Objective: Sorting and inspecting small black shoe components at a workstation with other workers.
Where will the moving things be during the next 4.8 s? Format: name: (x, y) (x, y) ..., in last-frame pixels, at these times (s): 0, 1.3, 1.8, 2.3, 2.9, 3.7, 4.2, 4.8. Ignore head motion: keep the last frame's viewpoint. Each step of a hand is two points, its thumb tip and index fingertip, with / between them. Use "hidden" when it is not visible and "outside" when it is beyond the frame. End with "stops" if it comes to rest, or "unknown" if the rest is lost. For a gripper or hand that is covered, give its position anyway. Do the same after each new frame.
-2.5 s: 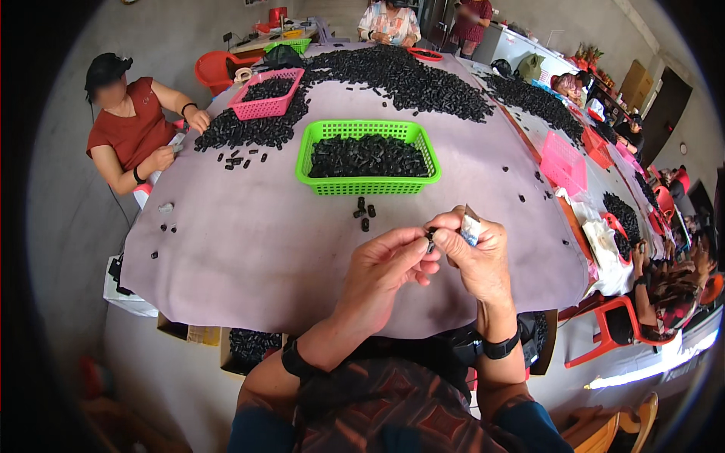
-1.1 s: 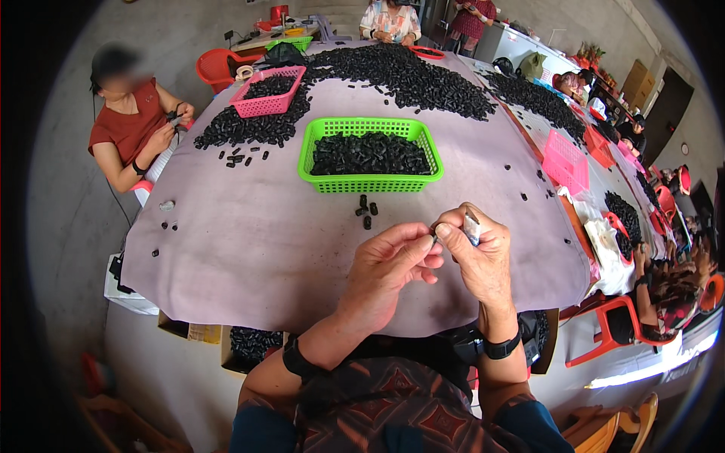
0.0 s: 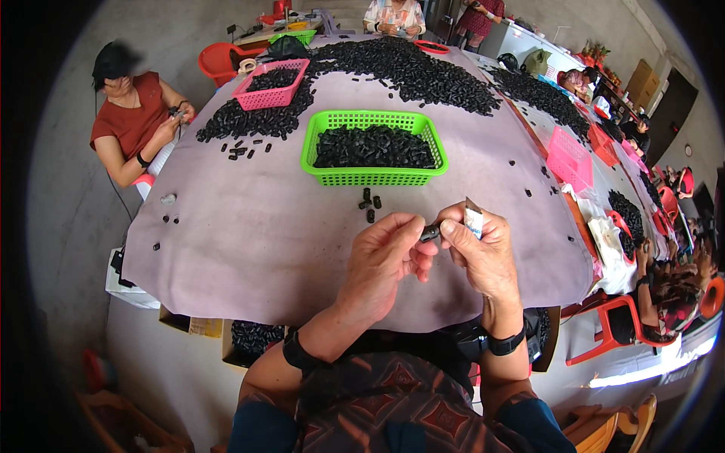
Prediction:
small blade with white and blue wrapped handle: (472, 220) (378, 199) (382, 205) (383, 207) (443, 193) (472, 229) (468, 221) (467, 218)
small black plastic piece: (377, 202) hidden hidden hidden (421, 203) (442, 241) (436, 227) (435, 225)
left hand: (415, 222)/(425, 225) (483, 288)/(479, 298) (451, 251)/(444, 294) (437, 235)/(433, 278) (414, 221)/(420, 230) (430, 233)/(437, 239) (426, 233)/(427, 228) (422, 233)/(423, 225)
right hand: (444, 224)/(441, 229) (379, 204)/(380, 197) (385, 215)/(390, 209) (388, 216)/(391, 208) (426, 212)/(418, 205) (446, 246)/(441, 212) (432, 239)/(436, 222) (429, 235)/(433, 220)

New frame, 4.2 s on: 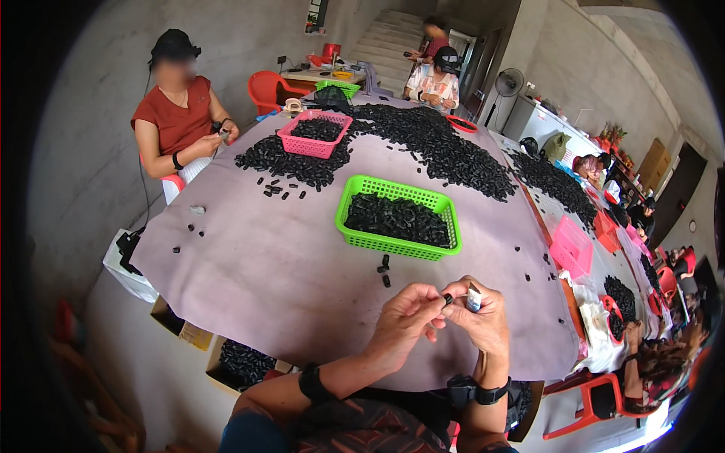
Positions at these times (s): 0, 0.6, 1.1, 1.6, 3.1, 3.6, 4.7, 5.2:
left hand: (438, 303)/(440, 299) (436, 302)/(437, 296) (436, 302)/(437, 298) (435, 300)/(440, 298) (435, 300)/(440, 296) (437, 302)/(438, 296) (437, 300)/(454, 300) (437, 300)/(457, 296)
right hand: (442, 308)/(448, 295) (441, 305)/(446, 293) (446, 299)/(444, 295) (458, 287)/(446, 292) (452, 300)/(451, 282) stops

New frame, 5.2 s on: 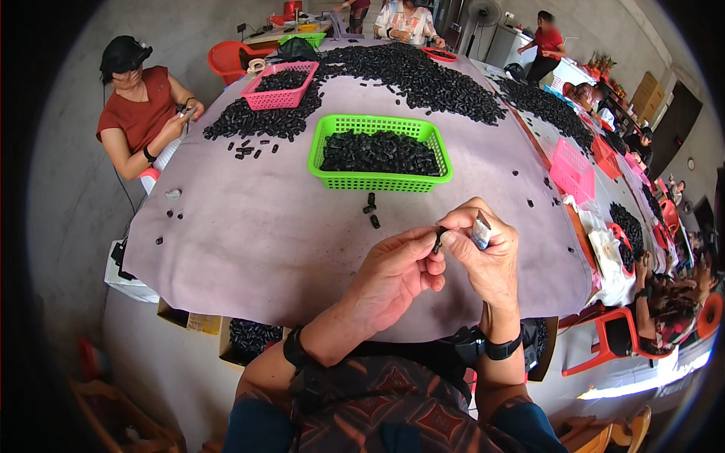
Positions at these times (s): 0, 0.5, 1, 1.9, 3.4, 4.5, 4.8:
small blade with white and blue wrapped handle: (480, 231) (483, 232) (476, 230) (423, 146) (477, 231) (482, 221) (479, 228)
small black plastic piece: (375, 221) (375, 221) (375, 221) (375, 221) (449, 235) (443, 237) (439, 234)
left hand: (426, 237)/(450, 229) (427, 237)/(446, 235) (427, 237)/(445, 234) (495, 314)/(495, 316) (432, 235)/(437, 233) (428, 237)/(439, 231) (423, 234)/(436, 228)
right hand: (444, 235)/(445, 227) (448, 232)/(446, 228) (443, 234)/(444, 229) (402, 157)/(411, 153) (436, 244)/(442, 229) (451, 224)/(445, 228) (440, 236)/(443, 228)

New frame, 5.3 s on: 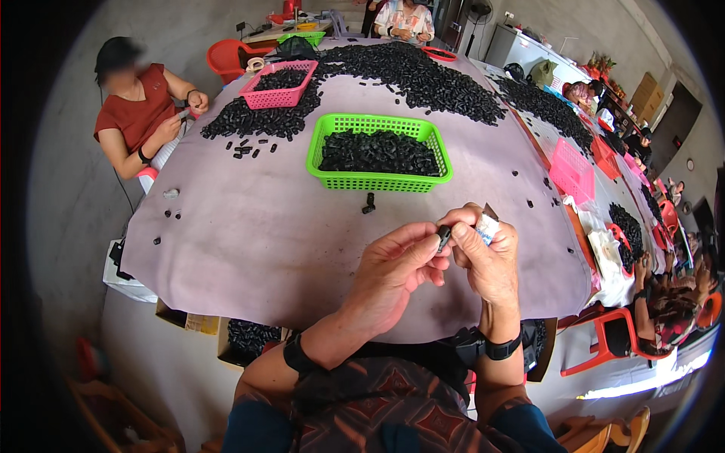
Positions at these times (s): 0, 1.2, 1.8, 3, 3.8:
small blade with white and blue wrapped handle: (487, 225) (481, 241) (491, 242) (482, 246) (486, 232)
left hand: (428, 238)/(443, 231) (430, 241)/(446, 238) (434, 248)/(450, 244) (429, 243)/(447, 245) (427, 238)/(440, 240)
right hand: (455, 227)/(447, 227) (444, 243)/(445, 234) (456, 241)/(454, 239) (441, 247)/(444, 233) (451, 234)/(448, 233)

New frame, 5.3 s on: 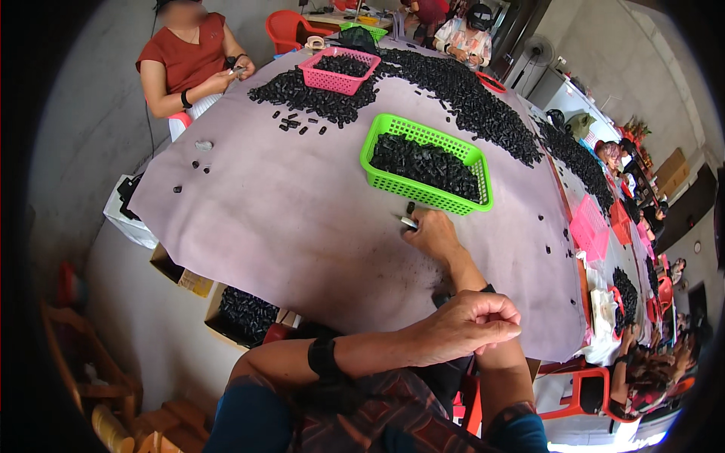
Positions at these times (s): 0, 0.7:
small blade with white and blue wrapped handle: (409, 223) (518, 248)
small black plastic piece: (406, 230) (486, 255)
left hand: (516, 328)/(516, 330) (475, 254)/(478, 247)
right hand: (413, 231)/(415, 226) (491, 255)/(490, 247)

